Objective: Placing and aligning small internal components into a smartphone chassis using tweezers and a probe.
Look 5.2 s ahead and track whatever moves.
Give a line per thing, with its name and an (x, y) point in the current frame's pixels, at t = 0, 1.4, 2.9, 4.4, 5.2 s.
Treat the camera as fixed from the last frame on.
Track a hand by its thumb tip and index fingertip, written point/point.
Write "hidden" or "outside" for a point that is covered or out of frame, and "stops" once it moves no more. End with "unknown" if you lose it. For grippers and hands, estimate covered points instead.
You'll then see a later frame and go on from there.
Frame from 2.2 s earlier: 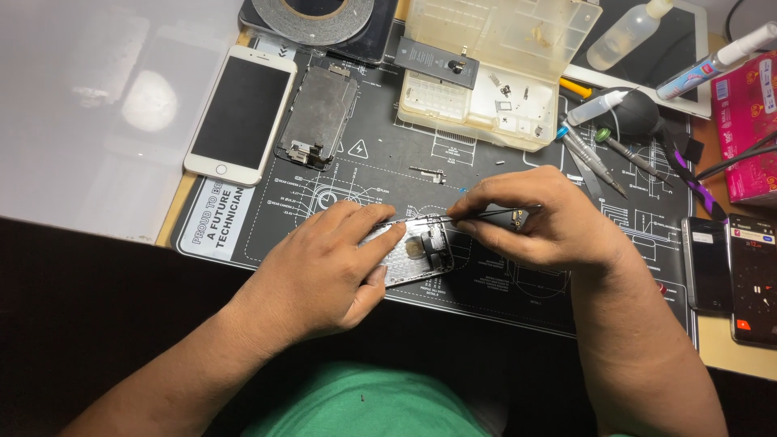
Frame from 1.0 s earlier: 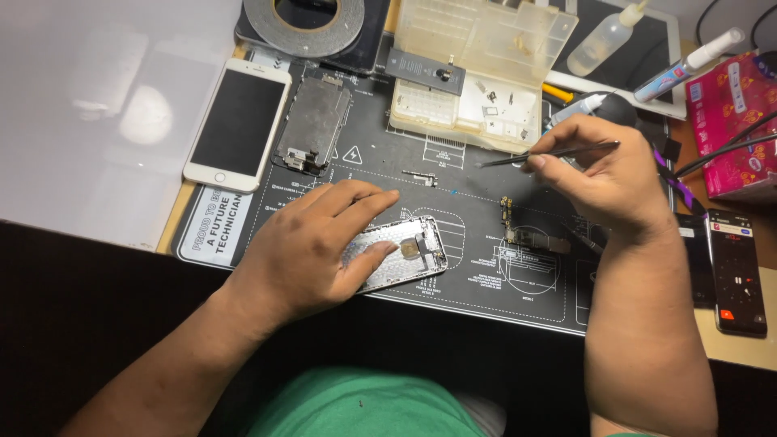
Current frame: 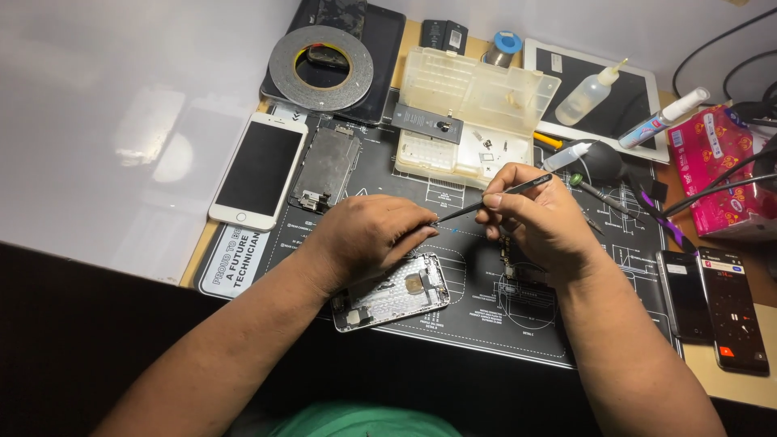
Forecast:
black precision tweezers: (494, 199) (512, 197) hidden (519, 204) (508, 221)
left hand: (429, 227)/(435, 220) (426, 215)/(436, 213) (430, 227)/(438, 226) (413, 197)/(428, 182) (423, 214)/(438, 195)
right hand: (488, 199)/(488, 198) (505, 197)/(504, 197) (447, 218)/(450, 232) (494, 208)/(484, 196) (475, 226)/(473, 216)

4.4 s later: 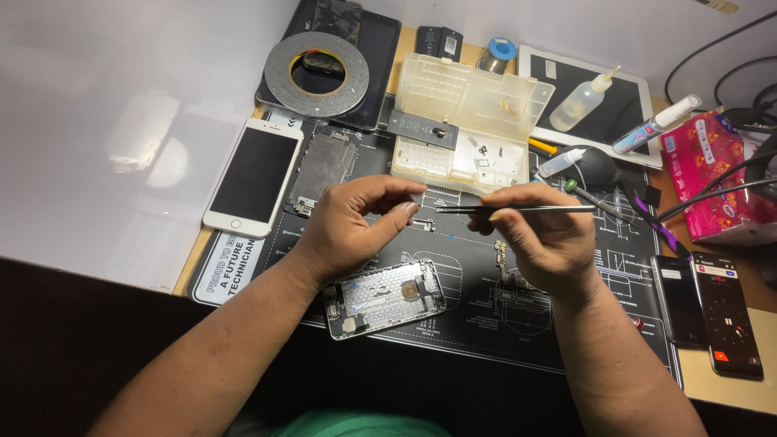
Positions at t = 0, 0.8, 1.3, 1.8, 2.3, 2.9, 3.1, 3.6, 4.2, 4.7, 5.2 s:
black precision tweezers: (515, 210) (504, 228) (504, 231) (500, 231) (503, 227) (480, 258) (478, 255) (467, 260) stops
left hand: (409, 203)/(424, 188) (419, 220)/(434, 202) (419, 219)/(433, 204) (418, 216)/(434, 208) (414, 223)/(423, 202) (381, 359)/(374, 269) (376, 350)/(374, 260) stops
right hand: (490, 214)/(480, 203) (471, 232)/(469, 222) (469, 233)/(469, 230) (469, 233)/(468, 231) (476, 232)/(472, 228) (457, 274)/(444, 267) (456, 270)/(446, 260) (440, 274)/(433, 265) stops

